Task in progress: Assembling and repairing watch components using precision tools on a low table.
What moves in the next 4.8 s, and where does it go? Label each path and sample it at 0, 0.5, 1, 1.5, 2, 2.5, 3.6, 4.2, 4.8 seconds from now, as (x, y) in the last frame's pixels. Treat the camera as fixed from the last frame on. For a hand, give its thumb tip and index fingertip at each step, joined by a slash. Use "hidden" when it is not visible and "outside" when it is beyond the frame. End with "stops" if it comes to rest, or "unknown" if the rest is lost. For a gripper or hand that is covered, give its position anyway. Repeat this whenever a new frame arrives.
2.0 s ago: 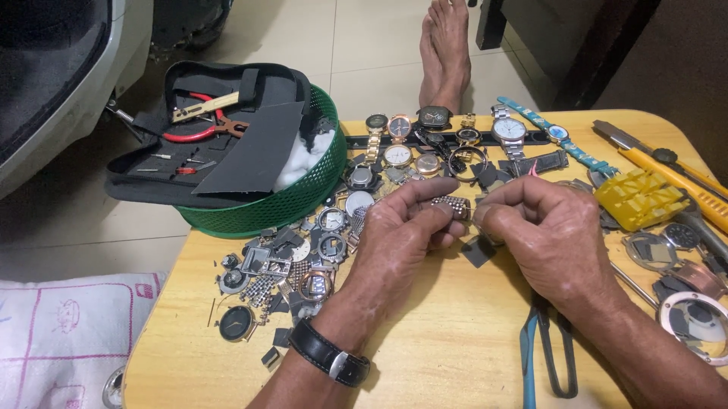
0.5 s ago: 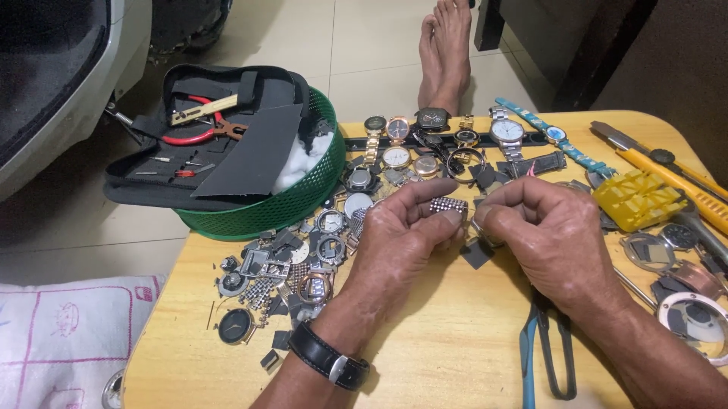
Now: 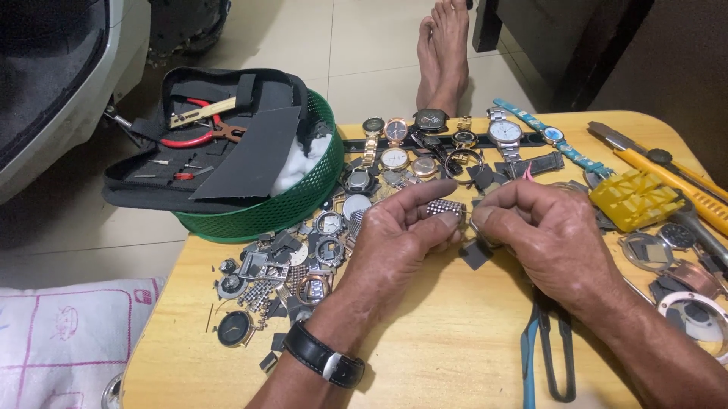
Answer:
rectangular watch case with metal link band: (448, 212) (447, 211) (450, 211) (459, 212) (461, 221) (446, 227) (430, 218) stops
thin metal pin tool: hidden hidden hidden hidden (483, 211) (483, 211) (479, 189) stops
left hand: (451, 227)/(451, 185) (450, 223)/(430, 170) (446, 219)/(448, 183) (442, 204)/(454, 201) (446, 202)/(457, 219) (421, 187)/(437, 204) (426, 185)/(451, 203) (427, 186)/(441, 207) (428, 186)/(438, 204)
right hand: (483, 217)/(479, 219) (477, 219)/(473, 218) (479, 210)/(476, 215) (494, 193)/(487, 204) (512, 182)/(496, 184) (511, 192)/(494, 178) (485, 194)/(470, 185) (479, 201)/(470, 193) (479, 199)/(468, 196)

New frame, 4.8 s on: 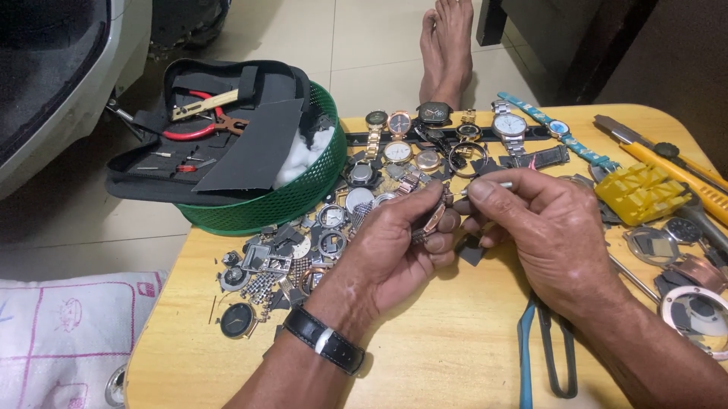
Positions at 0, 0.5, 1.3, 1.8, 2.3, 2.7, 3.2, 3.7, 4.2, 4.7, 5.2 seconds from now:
rectangular watch case with metal link band: (435, 215) (434, 215) (437, 215) (439, 215) (441, 216) (445, 216) (446, 220) (449, 222) (460, 224) (478, 242) (476, 249)
thin metal pin tool: (483, 189) (485, 190) (486, 189) (488, 189) (488, 191) (490, 193) (488, 196) (490, 199) (501, 187) (498, 192) (481, 203)
left hand: (429, 182)/(439, 201) (428, 182)/(440, 203) (430, 182)/(442, 200) (433, 181)/(442, 201) (436, 183)/(447, 200) (439, 182)/(447, 200) (438, 183)/(450, 208) (440, 185)/(456, 207) (451, 197)/(455, 218) (459, 234)/(461, 225) (459, 240)/(466, 235)
right hand: (480, 195)/(469, 192) (479, 198)/(469, 194) (483, 196)/(472, 192) (482, 197)/(474, 193) (484, 198)/(475, 192) (484, 204)/(477, 191) (481, 207)/(478, 197) (480, 212)/(476, 200) (492, 195)/(485, 192) (484, 197)/(482, 212) (467, 215)/(471, 223)

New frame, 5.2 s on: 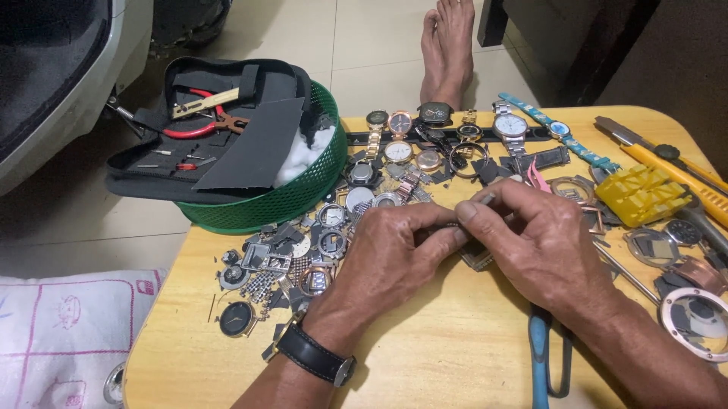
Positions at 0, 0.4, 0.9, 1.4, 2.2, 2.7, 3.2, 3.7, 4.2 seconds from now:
rectangular watch case with metal link band: (475, 249) (474, 244) (476, 242) (477, 244) (457, 225) (468, 210) (466, 212) (471, 208) (466, 215)
thin metal pin tool: (481, 203) (481, 197) (472, 209) (470, 213) (461, 188) (480, 172) stops
left hand: (459, 240)/(466, 234) (464, 233)/(466, 234) (461, 234)/(463, 228) (463, 238)/(467, 234) (440, 216)/(453, 202) (451, 218)/(443, 183) (446, 228)/(441, 174) (442, 220)/(447, 183) (404, 188)/(411, 161)
right hand: (467, 215)/(471, 223) (466, 209)/(478, 183) (486, 192)/(476, 214) (477, 201)/(474, 219) (468, 226)/(467, 162) (484, 199)/(496, 148) (481, 202)/(495, 148) (490, 196)/(497, 149) (482, 204)/(496, 150)

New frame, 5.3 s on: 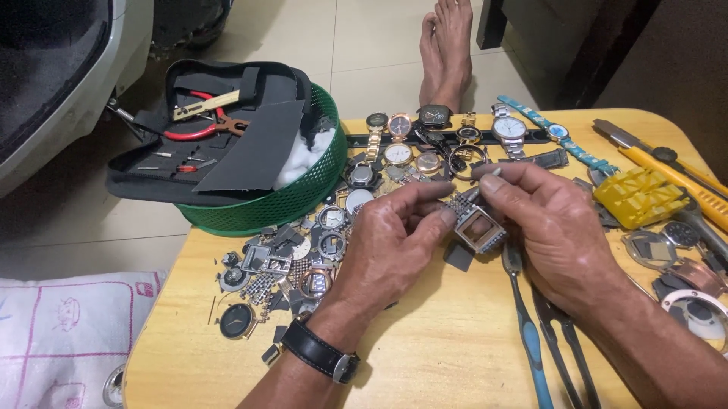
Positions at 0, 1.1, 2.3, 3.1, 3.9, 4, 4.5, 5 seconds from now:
rectangular watch case with metal link band: (475, 223) (469, 229) (471, 232) (475, 237) (463, 220) (459, 222) (461, 234) (459, 232)
thin metal pin tool: (486, 182) (486, 190) (492, 188) (497, 194) hidden hidden hidden hidden
left hand: (448, 224)/(450, 189) (445, 218)/(451, 198) (450, 223)/(449, 217) (453, 227)/(456, 223) (442, 214)/(444, 201) (440, 212)/(444, 199) (443, 215)/(450, 215) (443, 212)/(448, 209)
right hand: (494, 189)/(478, 171) (491, 192)/(477, 189) (497, 184)/(486, 202) (502, 186)/(503, 199) (498, 201)/(478, 187) (482, 221)/(470, 207) (474, 227)/(466, 231) (468, 225)/(463, 232)

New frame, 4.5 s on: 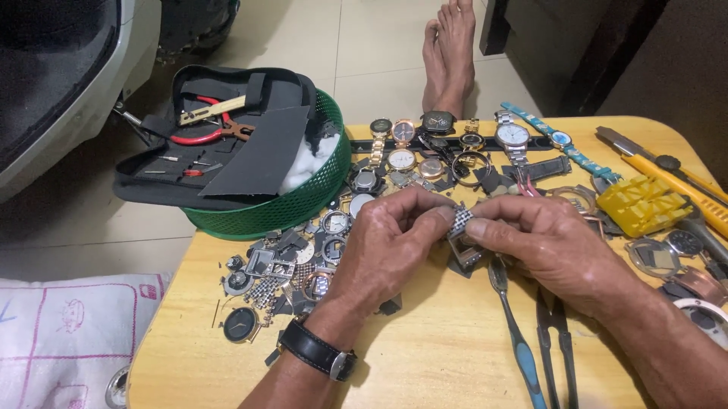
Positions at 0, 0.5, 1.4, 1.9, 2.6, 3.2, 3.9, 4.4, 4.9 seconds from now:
rectangular watch case with metal link band: (464, 239) (462, 237) (472, 228) (473, 232) (473, 237) (473, 238) (472, 248) (473, 255) (473, 256)
left hand: (447, 220)/(453, 220) (447, 216)/(451, 214) (450, 232)/(458, 210) (450, 234)/(460, 214) (452, 235)/(461, 217) (453, 238)/(461, 219) (457, 243)/(463, 237) (459, 244)/(462, 245) (463, 243)/(461, 247)
right hand: (477, 231)/(469, 235) (472, 229)/(466, 236) (510, 185)/(518, 178) (504, 191)/(512, 182) (502, 192)/(511, 182) (501, 193)/(511, 183) (488, 204)/(504, 190) (482, 209)/(497, 201) (481, 212)/(490, 224)

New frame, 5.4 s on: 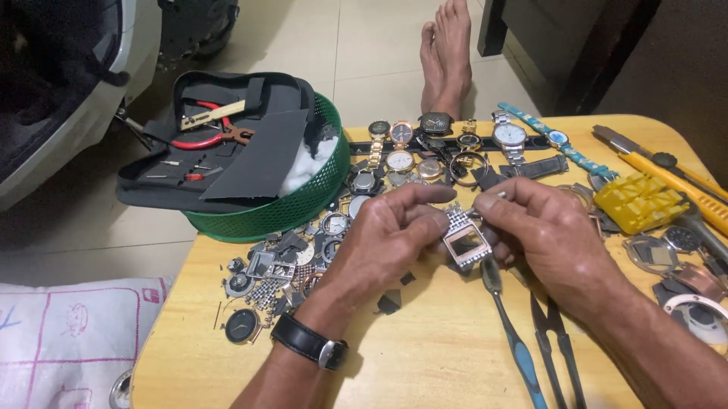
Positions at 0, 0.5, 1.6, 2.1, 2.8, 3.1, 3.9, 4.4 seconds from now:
rectangular watch case with metal link band: (464, 239) (455, 227) (445, 212) (437, 206) (450, 214) (448, 209) (449, 202) (451, 209)
left hand: (446, 223)/(450, 192) (437, 216)/(429, 172) (443, 212)/(439, 225) (435, 200)/(440, 210) (451, 217)/(447, 225) (448, 214)/(447, 221) (456, 215)/(452, 208) (443, 210)/(448, 213)
right hand: (484, 207)/(480, 217) (486, 210)/(475, 209) (476, 218)/(477, 235) (479, 216)/(473, 217) (472, 229)/(473, 225) (472, 217)/(460, 201) (476, 218)/(473, 206) (475, 221)/(462, 206)

